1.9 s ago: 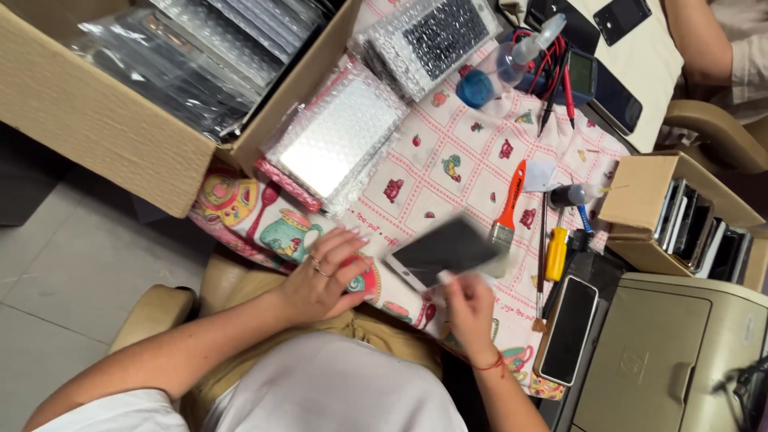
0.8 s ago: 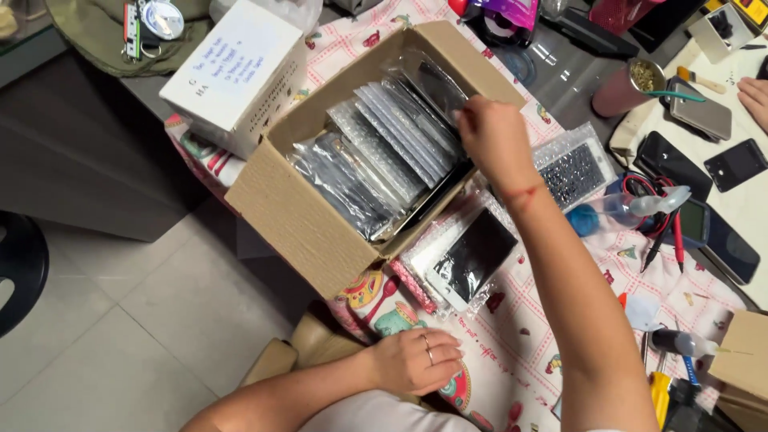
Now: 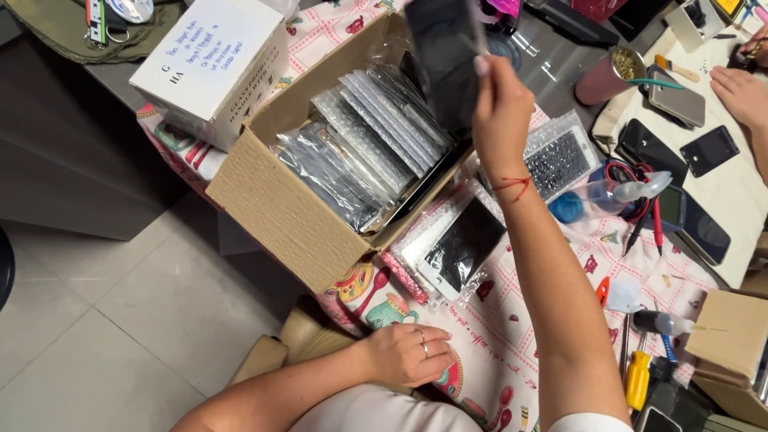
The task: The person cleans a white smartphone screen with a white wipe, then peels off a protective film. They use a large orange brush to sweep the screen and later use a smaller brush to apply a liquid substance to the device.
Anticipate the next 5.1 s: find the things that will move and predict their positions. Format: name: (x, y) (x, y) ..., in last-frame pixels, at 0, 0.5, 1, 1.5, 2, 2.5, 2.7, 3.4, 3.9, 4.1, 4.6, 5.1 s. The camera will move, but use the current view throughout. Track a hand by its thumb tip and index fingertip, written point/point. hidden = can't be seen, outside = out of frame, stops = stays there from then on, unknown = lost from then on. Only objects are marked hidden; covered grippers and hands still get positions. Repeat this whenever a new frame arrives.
black phone screen: (446, 60) (546, 152) (498, 318) (515, 360) (561, 379) (604, 339) (609, 334) (573, 359) (542, 354) (526, 356) (459, 348) (453, 290)
clear plastic sleeve: (444, 58) (549, 153) (510, 327) (521, 358) (578, 377) (604, 342) (591, 346) (628, 349) (714, 385) (670, 366) (555, 313) (525, 317)
left hand: (448, 366)/(450, 357) (455, 364)/(455, 359) (456, 390)/(466, 337) (455, 399)/(474, 349) (473, 388)/(494, 339) (514, 368)/(511, 363) (503, 348)/(504, 342) (515, 371)/(525, 354) (515, 360)/(516, 356) (505, 372)/(506, 354) (437, 369)/(437, 350) (418, 343)/(418, 313)
right hand: (479, 64)/(473, 76) (559, 161)/(549, 168) (541, 338)/(564, 277) (589, 363)/(580, 344) (625, 385)/(630, 374) (675, 318)/(682, 313) (685, 315)/(686, 315) (751, 340)/(747, 342) outside outside (660, 252)/(657, 260) (591, 249)/(595, 249)

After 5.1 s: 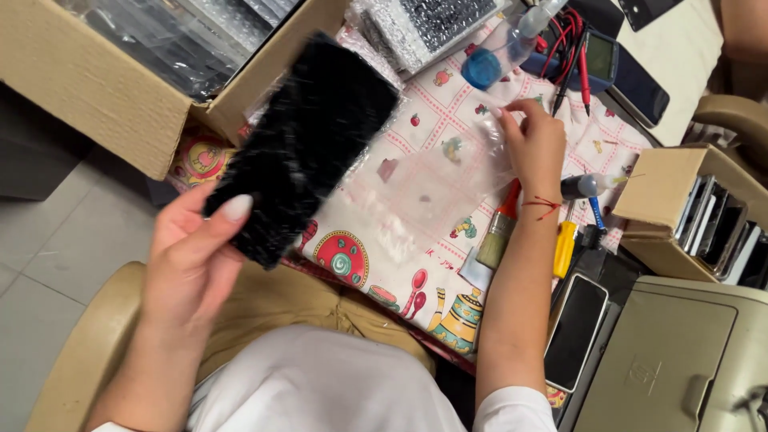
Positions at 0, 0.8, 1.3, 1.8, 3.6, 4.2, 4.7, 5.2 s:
black phone screen: (302, 146) (425, 198) (423, 211) stops
spray bottle with blue liquid: (506, 46) (515, 38) (530, 150) (508, 270) (512, 40) stops
left hand: (245, 204)/(253, 174) (399, 251)/(396, 194) (357, 285)/(395, 266) (355, 274)/(390, 263) (353, 273)/(379, 267) (355, 274)/(368, 271) (358, 276)/(372, 271) (367, 283)/(375, 270)
right hand: (500, 110)/(506, 112) (506, 22)/outside (510, 106)/(514, 112) (468, 241)/(478, 225) unknown

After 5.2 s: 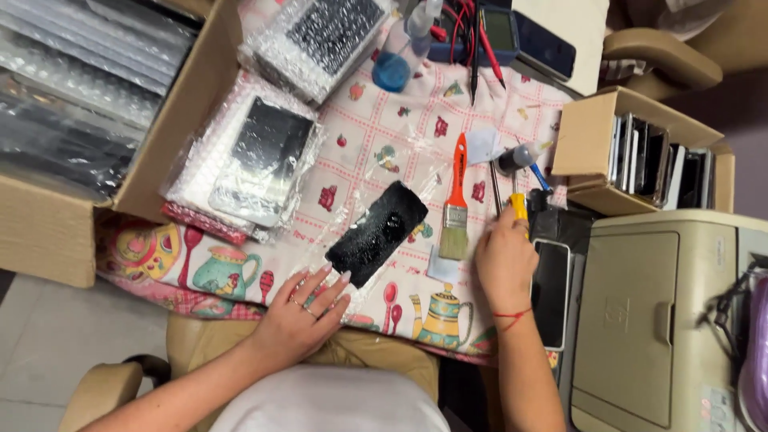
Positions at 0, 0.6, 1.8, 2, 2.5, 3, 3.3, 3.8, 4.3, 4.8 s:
thin dark-handled brush: (499, 216) (573, 257) (487, 186) (473, 186) (473, 192) (487, 179) (504, 183) (454, 192) (438, 208) (436, 219)
right hand: (494, 233)/(503, 221) (518, 247)/(515, 245) (445, 185)/(436, 197) (440, 183)/(431, 195) (443, 183)/(432, 197) (460, 178)/(450, 196) (470, 179)/(458, 198) (425, 196)/(419, 216) (410, 205)/(404, 220) (404, 212)/(397, 227)

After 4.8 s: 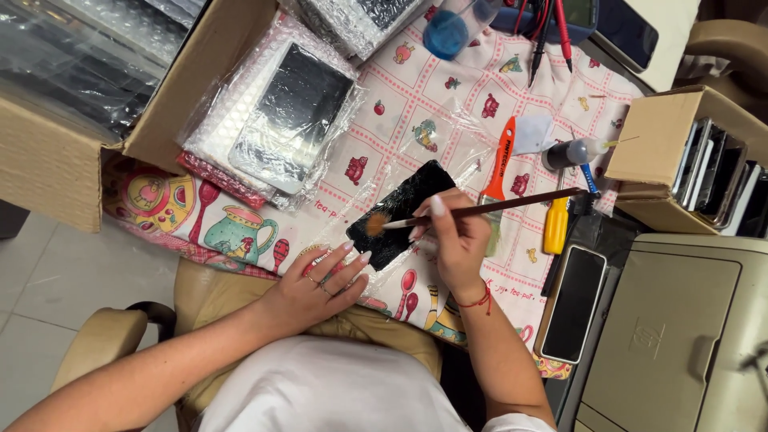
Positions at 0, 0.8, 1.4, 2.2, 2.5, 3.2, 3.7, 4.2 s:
thin dark-handled brush: (475, 210) (459, 221) (463, 218) (460, 229) (461, 231) (484, 220) (486, 194) (463, 222)
right hand: (442, 198)/(430, 213) (418, 218)/(409, 231) (427, 210)/(415, 222) (422, 216)/(413, 223) (420, 218)/(411, 223) (440, 205)/(425, 204) (453, 191)/(437, 194) (417, 219)/(410, 231)

